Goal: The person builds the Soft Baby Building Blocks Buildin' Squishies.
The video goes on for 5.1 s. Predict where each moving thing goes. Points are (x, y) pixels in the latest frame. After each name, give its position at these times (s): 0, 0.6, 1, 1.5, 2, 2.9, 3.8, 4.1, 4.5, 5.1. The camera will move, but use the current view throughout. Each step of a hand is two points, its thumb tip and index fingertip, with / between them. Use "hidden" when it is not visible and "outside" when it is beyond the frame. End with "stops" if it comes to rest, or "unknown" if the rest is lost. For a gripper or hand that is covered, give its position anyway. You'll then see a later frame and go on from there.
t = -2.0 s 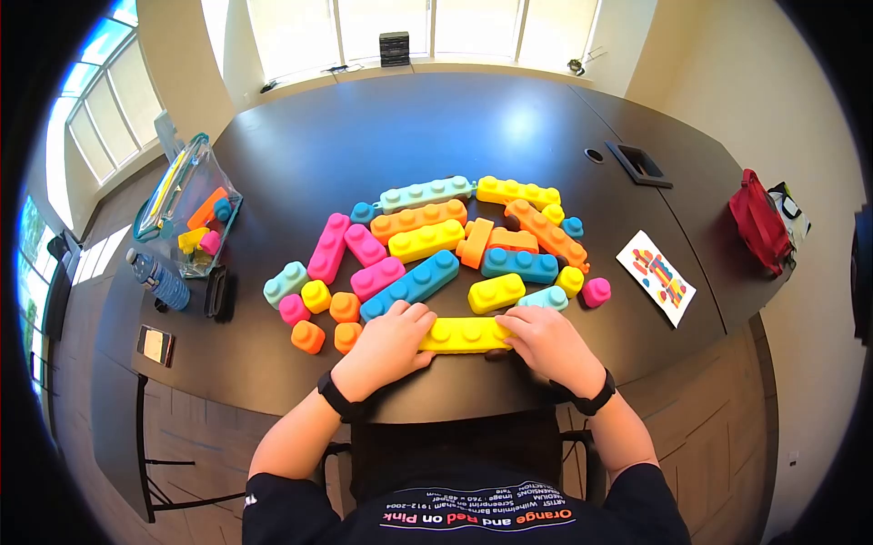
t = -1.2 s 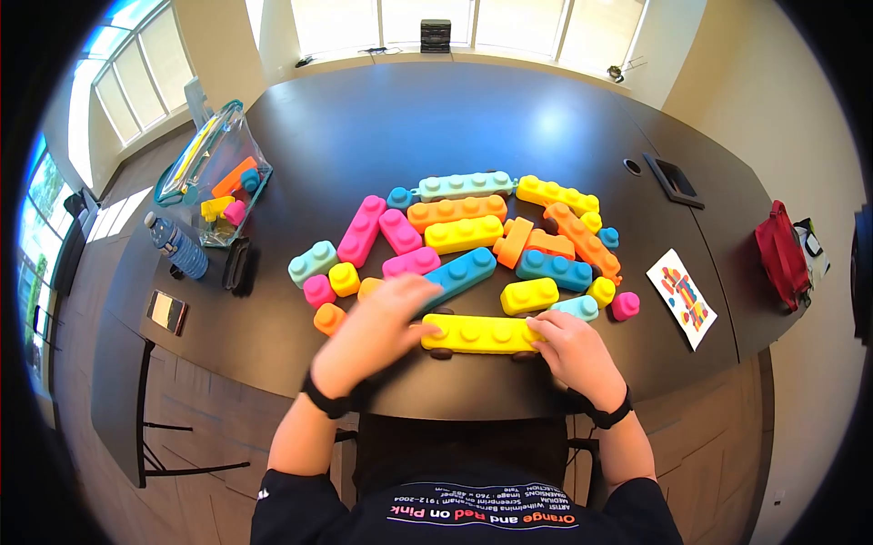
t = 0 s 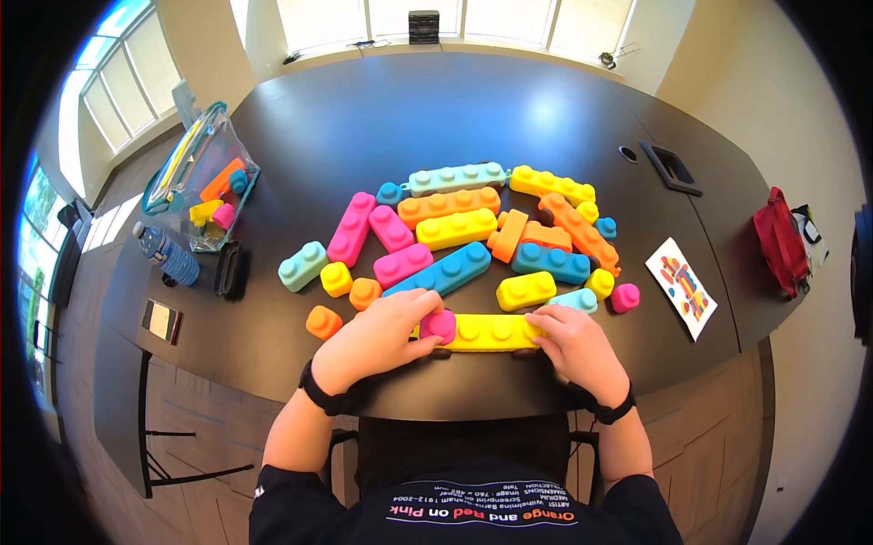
yellow wheeled base block: (482, 331) (483, 331) (482, 331) (482, 332) (483, 332) (483, 344) (481, 348) (484, 347) (487, 349) (477, 350)
pink three-stud block: (351, 229) (351, 229) (351, 229) (354, 227) (346, 220) (514, 321) (502, 328) (503, 327) (506, 328) (498, 329)
left hand: (436, 335)/(437, 312) (442, 343)/(447, 309) (440, 342)/(445, 310) (346, 240)/(331, 224) (333, 226)/(319, 218) (447, 340)/(450, 289) (441, 339)/(450, 309) (442, 338)/(449, 310) (445, 338)/(451, 308) (334, 286)/(335, 255)
right hand: (539, 338)/(531, 316) (538, 340)/(531, 318) (537, 338)/(531, 318) (536, 338)/(530, 318) (537, 339)/(533, 318) (532, 344)/(533, 300) (523, 338)/(515, 307) (534, 338)/(529, 301) (541, 337)/(541, 308) (534, 338)/(532, 310)

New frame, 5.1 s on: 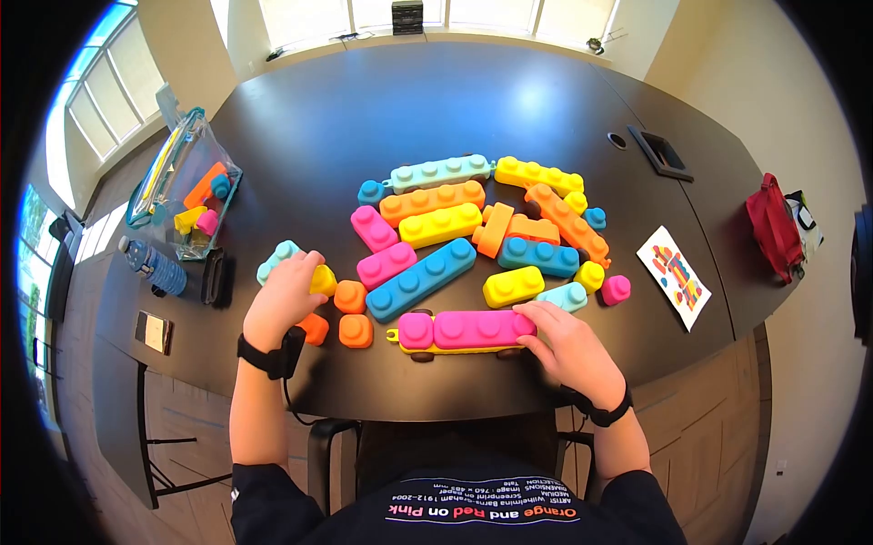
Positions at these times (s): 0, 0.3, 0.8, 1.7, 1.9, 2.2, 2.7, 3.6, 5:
pink three-stud block: (484, 328) (484, 329) (484, 328) (484, 329) (485, 328) (485, 329) (483, 330) (487, 331) (486, 346)
yellow one-stud block: (322, 281) (322, 270) (447, 322) (450, 328) (449, 328) (451, 327) stops
light blue two-stud block: (561, 297) (561, 297) (561, 297) (561, 297) (561, 297) (561, 297) (561, 297) (580, 284) (512, 324)
left hand: (318, 290)/(318, 258) (321, 284)/(321, 253) (444, 343)/(458, 296) (449, 343)/(460, 305) (447, 342)/(460, 303) (449, 342)/(460, 304) (448, 343)/(461, 303) (431, 347)/(433, 309) (439, 345)/(438, 308)
right hand: (522, 336)/(519, 308) (521, 336)/(518, 306) (516, 336)/(513, 307) (516, 337)/(514, 308) (516, 337)/(515, 308) (517, 338)/(515, 307) (517, 338)/(515, 309) (595, 295)/(604, 274) (531, 332)/(531, 297)

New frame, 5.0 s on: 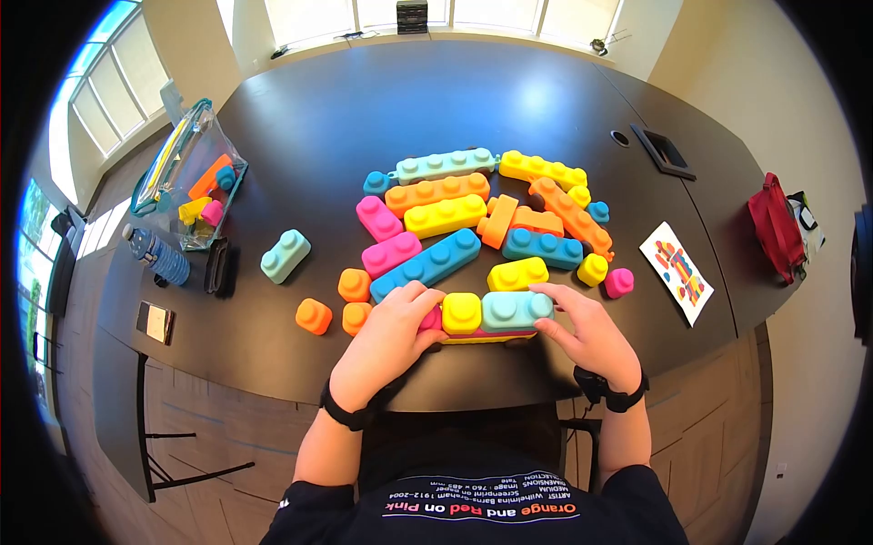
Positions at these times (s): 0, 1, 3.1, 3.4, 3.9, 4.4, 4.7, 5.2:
yellow wheeled base block: (472, 341) (459, 341) (489, 340) (470, 341) (452, 343) (467, 345) (467, 345) (475, 343)
pink one-stud block: (431, 319) (410, 320) (401, 314) (416, 320) (402, 323) (413, 326) (413, 326) hidden
pink three-stud block: (491, 334) (481, 334) hidden (483, 336) (472, 335) (487, 339) stops
yellow one-stud block: (461, 313) (450, 314) hidden (445, 311) (444, 314) (440, 321) (446, 319) (454, 317)
light blue two-stud block: (517, 311) (506, 310) (519, 311) (517, 311) (509, 313) (524, 327) (524, 327) (506, 329)
orange one-stud block: (314, 316) (316, 290) (489, 306) (487, 305) (487, 306) (497, 309) (497, 309) (492, 304)
orange one-stud block: (356, 317) (356, 317) (356, 317) (356, 317) (358, 319) (462, 295) (536, 293) (535, 302)
left hand: (443, 333)/(443, 296) (326, 306)/(313, 264) (491, 324)/(497, 279) (455, 321)/(451, 249) (359, 338)/(355, 292) (456, 316)/(458, 259) (526, 319)/(534, 257) (451, 330)/(465, 290)
right hand: (535, 320)/(535, 285) (525, 321)/(525, 287) (520, 321)/(521, 287) (521, 320)/(521, 286) (520, 321)/(520, 284) (528, 314)/(533, 263) (535, 316)/(546, 260) (536, 318)/(537, 277)

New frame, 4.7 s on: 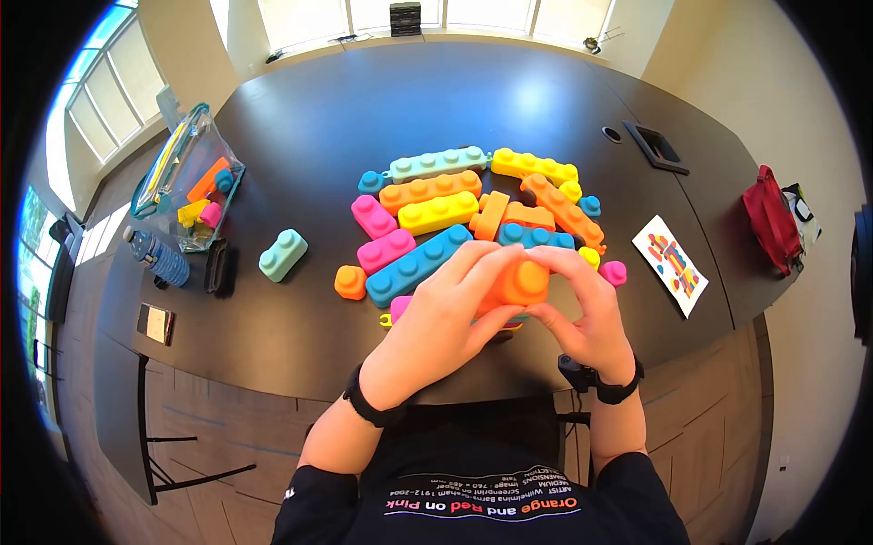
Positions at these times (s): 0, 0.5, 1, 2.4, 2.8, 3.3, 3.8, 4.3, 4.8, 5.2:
yellow wheeled base block: (457, 331) (467, 333) (464, 333) hidden (446, 337) (448, 331) (429, 318) (293, 238) (320, 237) (331, 231)
pink one-stud block: (400, 308) hidden hidden hidden (395, 315) (378, 314) (362, 314) (248, 239) (279, 240) (287, 233)
pink three-stud block: (479, 327) (481, 326) (480, 326) hidden (463, 330) (396, 288) (340, 250) (298, 221) (324, 225) (336, 217)
yellow one-stud block: (438, 309) (447, 308) (446, 308) hidden (432, 309) (420, 312) (386, 300) (259, 220) (289, 223) (298, 218)
light blue two-stud block: (514, 319) (496, 318) (494, 318) hidden (482, 322) (472, 323) (445, 304) (299, 201) (328, 206) (340, 201)
orange one-stud block: (488, 298) (483, 295) (484, 295) hidden (473, 296) (463, 300) (426, 281) (275, 186) (305, 193) (316, 188)
orange one-stud block: (524, 281) (525, 292) (525, 291) hidden (515, 293) (506, 292) (475, 268) (301, 169) (332, 176) (342, 172)
light blue two-stud block: (282, 255) (282, 255) (282, 255) (333, 246) (345, 243) stops
left hand: (515, 308)/(520, 246) (444, 322)/(457, 282) (444, 321)/(457, 281) (330, 256)/(324, 231) (426, 328)/(423, 271) (416, 330)/(420, 281) (394, 319)/(387, 279) (272, 243)/(261, 212) (300, 245)/(285, 215) (309, 242)/(298, 210)
right hand: (525, 305)/(533, 250) (527, 309)/(526, 268) (526, 308)/(524, 268) unknown

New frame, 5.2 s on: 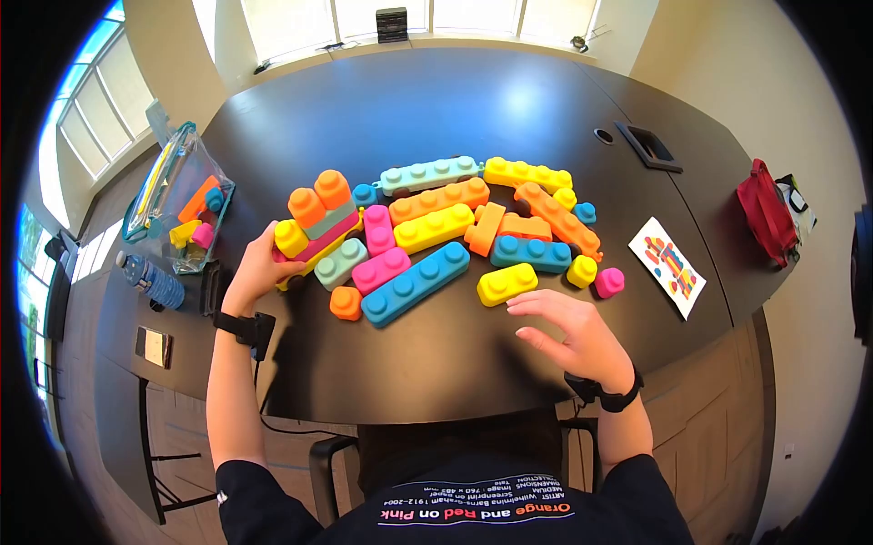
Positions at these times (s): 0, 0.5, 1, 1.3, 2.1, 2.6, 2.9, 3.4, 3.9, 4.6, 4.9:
light blue wheeled base block: (428, 174) (428, 174) (428, 174) (427, 174) (458, 336) (472, 339) (472, 337) (467, 339) (470, 339) (470, 347) (470, 347)
orange four-stud block: (438, 199) (438, 199) (438, 199) (438, 199) (438, 199) (438, 199) (438, 199) (438, 199) (439, 198) (469, 291) (470, 329)
left hand: (303, 262)/(290, 230) (293, 263)/(274, 227) (362, 318)/(348, 294) (357, 325)/(343, 304) (436, 356)/(429, 302) (435, 364)/(435, 324) (433, 362)/(433, 321) (420, 289)/(421, 265) (399, 205)/(391, 199) (405, 316)/(403, 286) (415, 341)/(415, 316)
right hand: (520, 333)/(515, 311) (708, 227)/(706, 191) (459, 163)/(446, 143) (451, 175)/(433, 159) (502, 351)/(482, 311) (514, 344)/(509, 317) (516, 340)/(516, 318) (515, 339)/(514, 318) (516, 340)/(514, 319) (533, 322)/(548, 254) (534, 333)/(537, 298)

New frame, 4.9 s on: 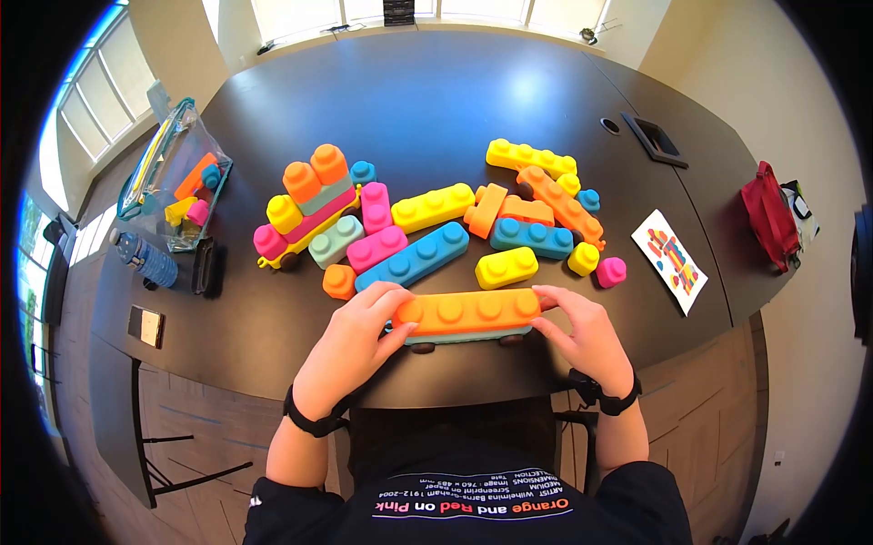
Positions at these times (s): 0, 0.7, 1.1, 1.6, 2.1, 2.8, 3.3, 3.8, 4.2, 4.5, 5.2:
teal one-stud block: (362, 172) (362, 172) (362, 172) (362, 172) (362, 172) hidden hidden (405, 309) stops
left hand: (408, 322)/(410, 297) (410, 329)/(410, 304) (415, 331)/(413, 304) (414, 325)/(414, 295) (413, 323)/(411, 296) (375, 161)/(376, 158) (403, 151)/(401, 140) (399, 320)/(406, 290) (421, 336)/(419, 289) (425, 336)/(421, 287) (409, 295)/(408, 260)
right hand: (533, 319)/(538, 283) (529, 322)/(530, 291) (528, 324)/(526, 295) (525, 323)/(524, 294) (516, 326)/(515, 289) stops

